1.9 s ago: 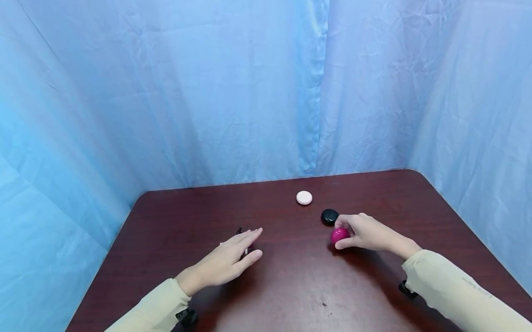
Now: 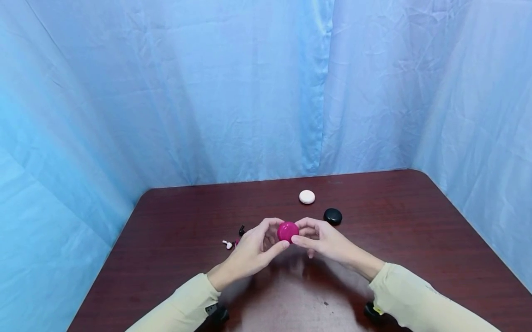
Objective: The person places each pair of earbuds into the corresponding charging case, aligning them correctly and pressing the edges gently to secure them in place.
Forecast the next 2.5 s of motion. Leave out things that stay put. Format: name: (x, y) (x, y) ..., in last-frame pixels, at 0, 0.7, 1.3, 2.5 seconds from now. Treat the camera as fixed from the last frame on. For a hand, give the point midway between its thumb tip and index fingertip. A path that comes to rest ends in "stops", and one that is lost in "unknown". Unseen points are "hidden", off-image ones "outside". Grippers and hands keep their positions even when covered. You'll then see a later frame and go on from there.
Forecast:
left hand: (291, 230) (291, 236) (291, 233) (286, 221)

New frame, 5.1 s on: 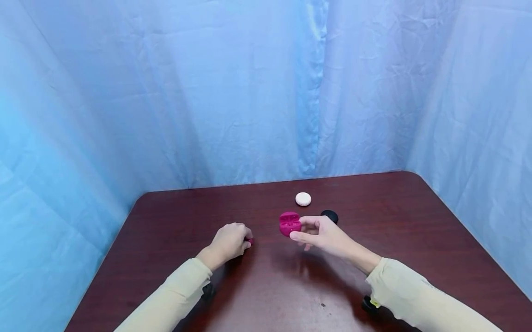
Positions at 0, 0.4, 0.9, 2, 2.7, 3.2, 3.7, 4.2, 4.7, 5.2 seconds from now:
magenta earbud: (250, 241) (252, 242) (254, 240) (272, 229) (281, 218) stops
left hand: (254, 242) (254, 242) (260, 239) (278, 232) (289, 220) (292, 221) (293, 221) (291, 219) (290, 221) (287, 219)

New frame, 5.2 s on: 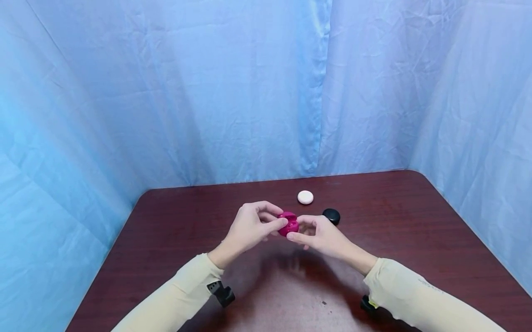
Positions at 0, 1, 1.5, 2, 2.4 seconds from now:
left hand: (289, 218) (288, 220) (288, 227) (287, 226) (270, 232)

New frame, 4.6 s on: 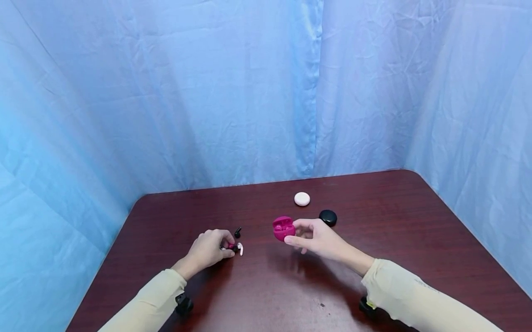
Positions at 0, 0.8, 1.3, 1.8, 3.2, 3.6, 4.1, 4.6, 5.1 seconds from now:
magenta earbud: (230, 245) (238, 239) (253, 257) (266, 252) (276, 221) (276, 222) stops
left hand: (238, 248) (247, 241) (260, 260) (273, 255) (282, 223) stops

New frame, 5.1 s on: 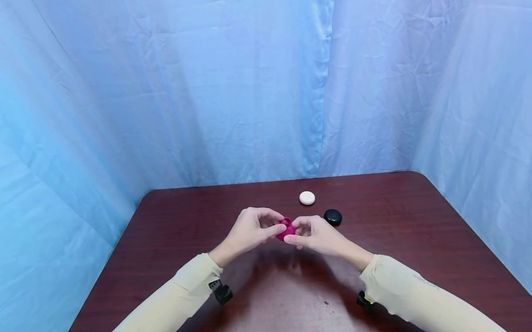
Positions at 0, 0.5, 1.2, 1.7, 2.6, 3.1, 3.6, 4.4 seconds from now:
magenta charging case: (286, 231) (286, 229) (289, 226) (289, 224) (291, 227) (291, 228) (290, 227) (318, 204)
magenta earbud: (284, 223) (286, 223) (293, 221) (294, 221) (296, 225) (296, 227) hidden hidden
left hand: (289, 224) (288, 223) (284, 222) (288, 226) (291, 233) (292, 233) (292, 231) (317, 205)
right hand: (291, 237) (291, 236) (295, 233) (294, 232) (298, 218) (298, 222) (298, 225) (326, 201)

